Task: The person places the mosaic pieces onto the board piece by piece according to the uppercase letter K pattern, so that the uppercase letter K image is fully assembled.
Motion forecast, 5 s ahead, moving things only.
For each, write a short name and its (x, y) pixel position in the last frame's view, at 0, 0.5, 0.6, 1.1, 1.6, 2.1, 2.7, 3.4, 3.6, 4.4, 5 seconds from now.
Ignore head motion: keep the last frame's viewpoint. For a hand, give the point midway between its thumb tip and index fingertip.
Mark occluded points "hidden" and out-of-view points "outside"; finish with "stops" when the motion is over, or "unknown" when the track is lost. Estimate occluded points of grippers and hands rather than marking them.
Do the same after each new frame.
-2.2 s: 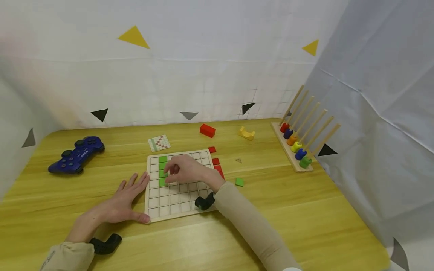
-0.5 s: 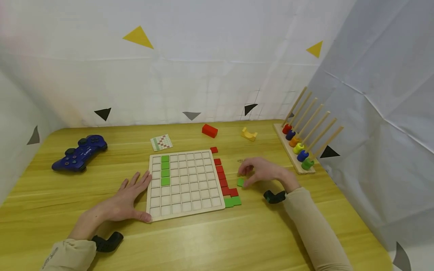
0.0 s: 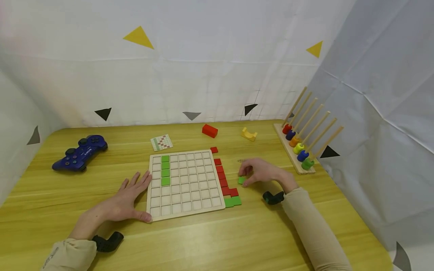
green square tile: (241, 181) (239, 176) (239, 176) (239, 175) (238, 175) (210, 171) (169, 179) (164, 192) stops
right hand: (245, 181) (245, 177) (245, 177) (245, 177) (244, 175) (218, 173) (176, 180) (170, 192) stops

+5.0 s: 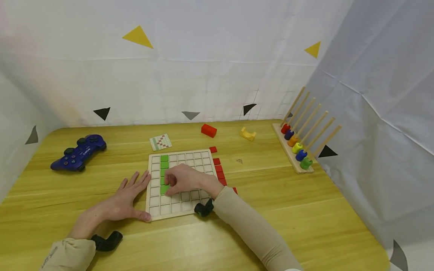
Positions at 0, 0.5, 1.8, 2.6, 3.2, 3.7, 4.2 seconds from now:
green square tile: hidden hidden (234, 200) (236, 181) (238, 177) (238, 176) (232, 174)
green square tile: (228, 201) (228, 201) (228, 201) (229, 184) stops
red square tile: (235, 190) (235, 190) (235, 190) (239, 174) (235, 168) stops
right hand: (170, 191) (172, 184) (233, 200) (239, 182) (243, 178) (243, 178) (238, 176)

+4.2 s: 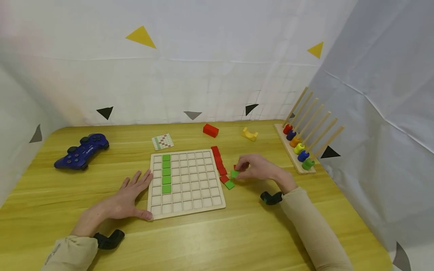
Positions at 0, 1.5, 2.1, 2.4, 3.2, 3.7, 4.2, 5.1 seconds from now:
green square tile: (234, 174) (167, 194) (166, 199) stops
right hand: (240, 176) (174, 195) (172, 201) (173, 200) (172, 199) (171, 198) (205, 177) (236, 185)

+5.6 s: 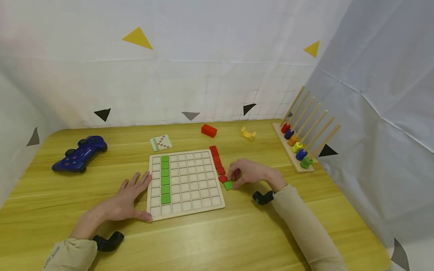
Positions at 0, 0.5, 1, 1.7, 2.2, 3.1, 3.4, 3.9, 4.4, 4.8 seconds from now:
green square tile: (229, 185) (228, 185) (226, 184) (214, 183) (175, 195) (166, 209) stops
right hand: (235, 185) (234, 186) (234, 185) (223, 185) (184, 195) (175, 209) (174, 209) (170, 210) (172, 203) (210, 169)

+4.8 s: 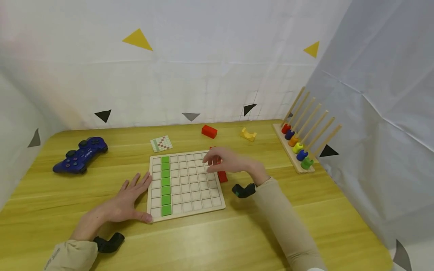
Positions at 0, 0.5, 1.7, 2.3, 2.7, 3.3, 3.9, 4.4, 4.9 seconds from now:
red square tile: (236, 168) (236, 168) (231, 159) (199, 148) (199, 155) stops
right hand: (210, 169) (238, 166) (237, 162) (207, 150) (206, 156) stops

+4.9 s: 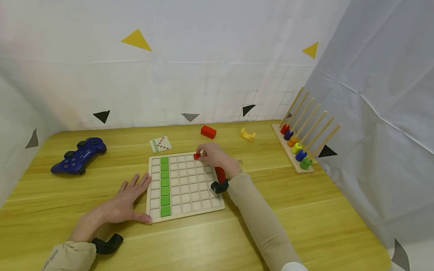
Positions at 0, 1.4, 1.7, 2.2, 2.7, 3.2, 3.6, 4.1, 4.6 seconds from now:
red square tile: hidden (213, 150) (219, 150) (223, 151) (223, 151) (217, 149) (199, 159) (192, 163) (190, 164)
right hand: (202, 157) (218, 149) (224, 150) (227, 152) (228, 151) (221, 150) (204, 160) (197, 165) (195, 166)

